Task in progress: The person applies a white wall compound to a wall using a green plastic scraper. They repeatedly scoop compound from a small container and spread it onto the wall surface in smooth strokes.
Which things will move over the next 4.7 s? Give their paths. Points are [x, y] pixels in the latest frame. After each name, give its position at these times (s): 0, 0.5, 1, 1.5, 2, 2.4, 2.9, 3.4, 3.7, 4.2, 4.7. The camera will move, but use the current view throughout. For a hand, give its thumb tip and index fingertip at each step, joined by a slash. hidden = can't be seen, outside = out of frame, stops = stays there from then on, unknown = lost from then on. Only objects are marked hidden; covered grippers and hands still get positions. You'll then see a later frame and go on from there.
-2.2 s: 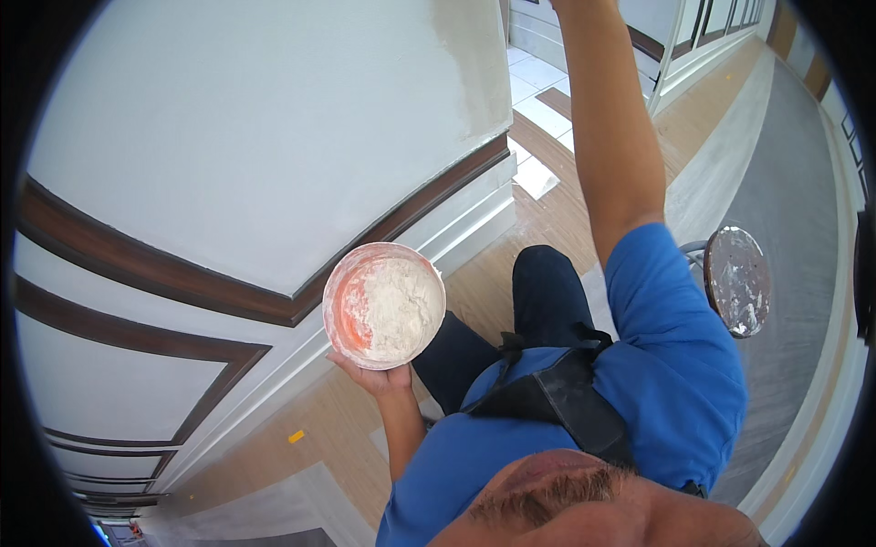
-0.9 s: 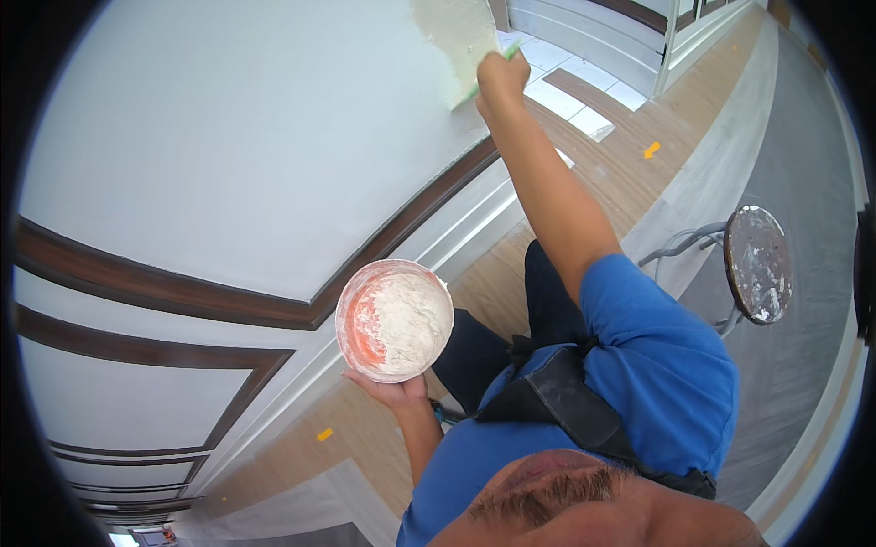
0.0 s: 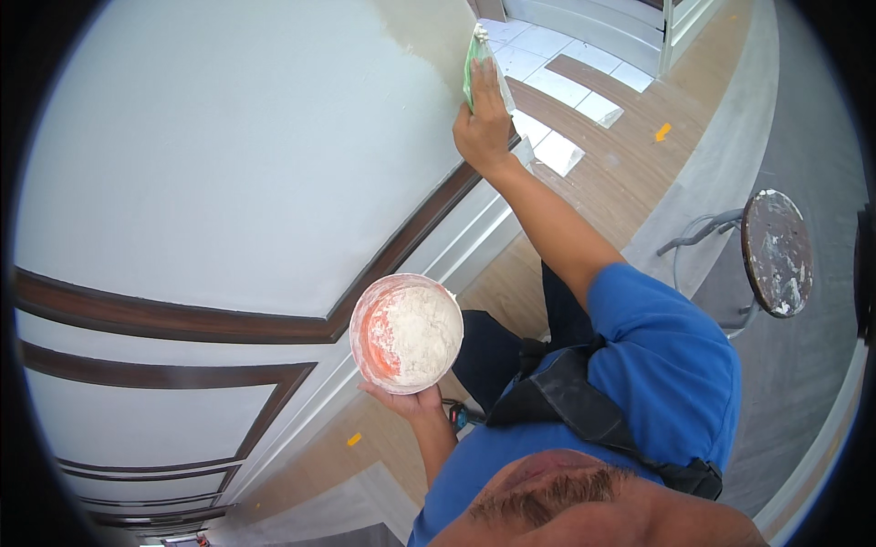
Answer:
orange plastic bowl of compound: [407, 334] [405, 334] [404, 335] [409, 324] [418, 304] [405, 288] [413, 285] [408, 284] [404, 280] [426, 282] [431, 280]
green plastic scraper: [482, 71] [490, 137] [489, 91] [343, 107] [482, 160] [459, 275] [517, 236] [511, 242] [543, 250] [486, 236] [496, 271]
right hand: [466, 103]/[474, 60] [481, 148]/[494, 115] [485, 76]/[509, 57] [368, 132]/[357, 84] [505, 175]/[494, 158] [501, 288]/[457, 296] [559, 248]/[510, 257] [520, 222]/[511, 210] [539, 226]/[530, 216] [508, 227]/[482, 227] [495, 273]/[485, 273]

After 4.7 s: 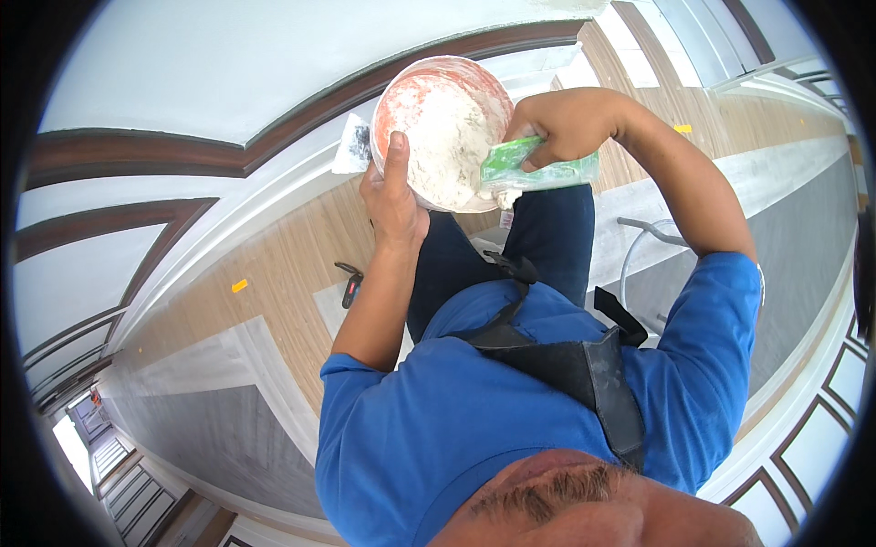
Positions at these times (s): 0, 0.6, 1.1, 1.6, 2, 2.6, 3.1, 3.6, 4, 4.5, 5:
orange plastic bowl of compound: [442, 134] [415, 158] [422, 160] [423, 154] [408, 161] [412, 157] [404, 159] [406, 157] [409, 157] [404, 159] [403, 161]
green plastic scraper: [534, 167] [618, 79] [608, 14] [605, 23] [607, 26] [592, 29] [605, 40] [624, 22] [640, 27] [660, 35] [620, 49]
left hand: [395, 135]/[403, 119] [342, 181]/[349, 143] [347, 180]/[356, 142] [342, 179]/[358, 134] [332, 182]/[349, 146] [333, 185]/[350, 143] [331, 187]/[343, 146] [330, 189]/[342, 146] [328, 184]/[346, 146] [324, 192]/[341, 151] [324, 196]/[341, 154]
right hand: [536, 170]/[516, 161] [648, 95]/[634, 77] [624, 0]/outside [613, 30]/[612, 18] [636, 21]/[631, 20] [621, 40]/[615, 30] [625, 45]/[619, 38] [645, 16]/[633, 13] unknown

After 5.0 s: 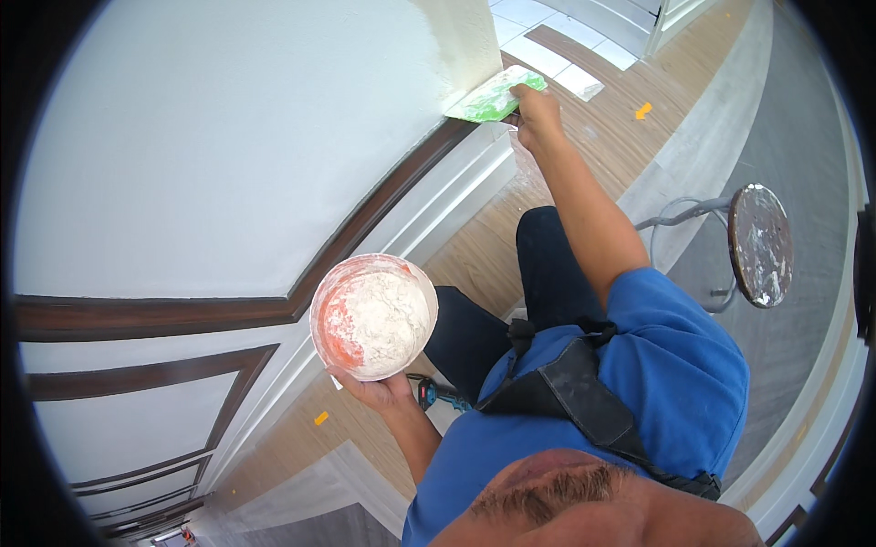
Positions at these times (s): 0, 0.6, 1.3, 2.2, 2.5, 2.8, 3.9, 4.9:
orange plastic bowl of compound: [374, 317] [376, 317] [360, 318] [364, 318] [345, 355] [345, 347] [358, 343] [352, 351]
green plastic scraper: [495, 96] [514, 41] outside [546, 78] [541, 69] [529, 76] outside [559, 33]
left hand: [327, 370]/[332, 330] [303, 371]/[322, 328] [257, 387]/[299, 326] [284, 376]/[318, 330] [278, 412]/[298, 373] [274, 402]/[296, 362] [284, 413]/[308, 356] [277, 415]/[300, 369]
right hand: [510, 86]/[509, 82] [527, 21]/[526, 23] outside [549, 97]/[552, 72] [531, 95]/[547, 67] [517, 108]/[528, 71] outside [544, 51]/[564, 32]

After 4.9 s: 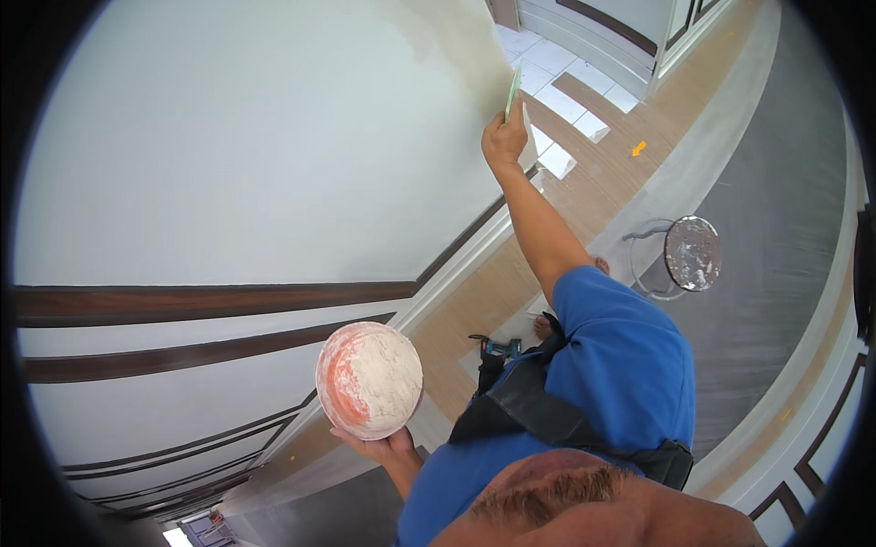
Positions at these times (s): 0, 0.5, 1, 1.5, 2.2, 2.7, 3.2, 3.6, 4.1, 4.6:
orange plastic bowl of compound: [368, 380] [365, 369] [374, 369] stops
green plastic scraper: [513, 93] [487, 170] [529, 122] [527, 44] [532, 7] [468, 21] [527, 70] outside [615, 62] [682, 178]
left hand: [333, 430]/[336, 395] [327, 422]/[333, 384] [333, 423]/[340, 383] [341, 423]/[345, 383] [341, 423]/[343, 384] [349, 422]/[344, 391] [341, 425]/[343, 384] [346, 424]/[345, 381] [347, 428]/[345, 386] [341, 411]/[346, 374]
right hand: [497, 113]/[518, 91] [480, 188]/[490, 158] [539, 114]/[541, 108] [539, 31]/[544, 26] [529, 26]/[532, 5] [454, 57]/[465, 18] [542, 60]/[542, 53] outside unknown

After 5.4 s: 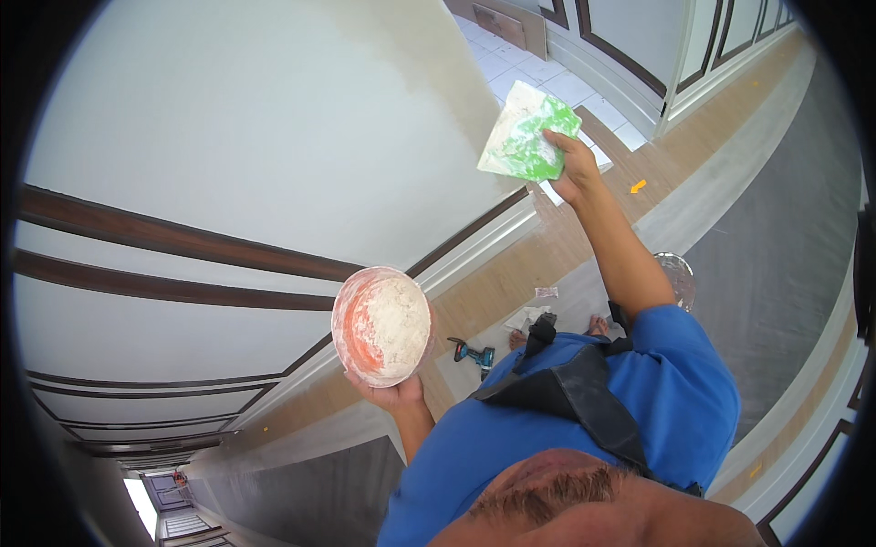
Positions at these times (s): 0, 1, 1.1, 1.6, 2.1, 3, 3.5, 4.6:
orange plastic bowl of compound: [383, 327] [378, 331] [379, 329] [380, 330] [378, 330] [378, 332] [385, 329] [362, 351]
green plastic scraper: [528, 134] [524, 123] [539, 131] [551, 62] [579, 94] [621, 158] [628, 165] [503, 128]
left hand: [347, 368]/[354, 334] [366, 362]/[352, 345] [366, 363]/[353, 341] [372, 361]/[353, 345] [354, 374]/[355, 344] [354, 367]/[357, 337] [354, 365]/[359, 335] [340, 381]/[343, 357]
right hand: [545, 129]/[535, 123] [515, 130]/[528, 107] [539, 129]/[543, 115] [563, 52]/[565, 43] outside [640, 165]/[633, 147] [644, 175]/[638, 157] [489, 146]/[510, 125]

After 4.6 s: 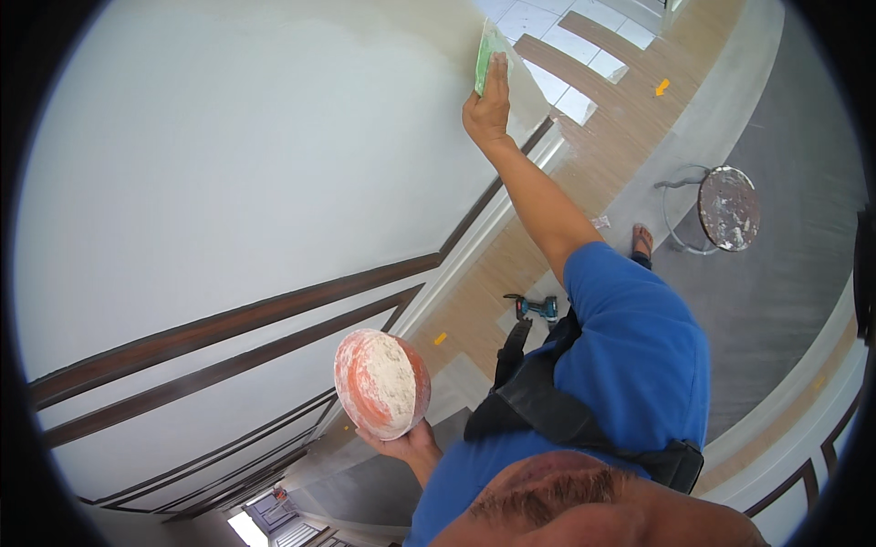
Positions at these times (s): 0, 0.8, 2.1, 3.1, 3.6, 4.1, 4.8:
orange plastic bowl of compound: [381, 384] [386, 374] [385, 373] [391, 371] [391, 369] [390, 370] [382, 373]
green plastic scraper: [487, 60] [530, 94] [629, 23] outside outside [559, 92] [557, 128]
left hand: [359, 425]/[361, 395] [360, 417]/[364, 386] [366, 419]/[364, 384] [372, 418]/[371, 383] [369, 411]/[369, 377] [367, 415]/[367, 380] [349, 420]/[355, 381]
right hand: [478, 90]/[495, 54] [535, 87]/[535, 82] [653, 24]/[643, 9] outside [748, 8]/outside [590, 98]/[569, 62] [559, 125]/[555, 120]

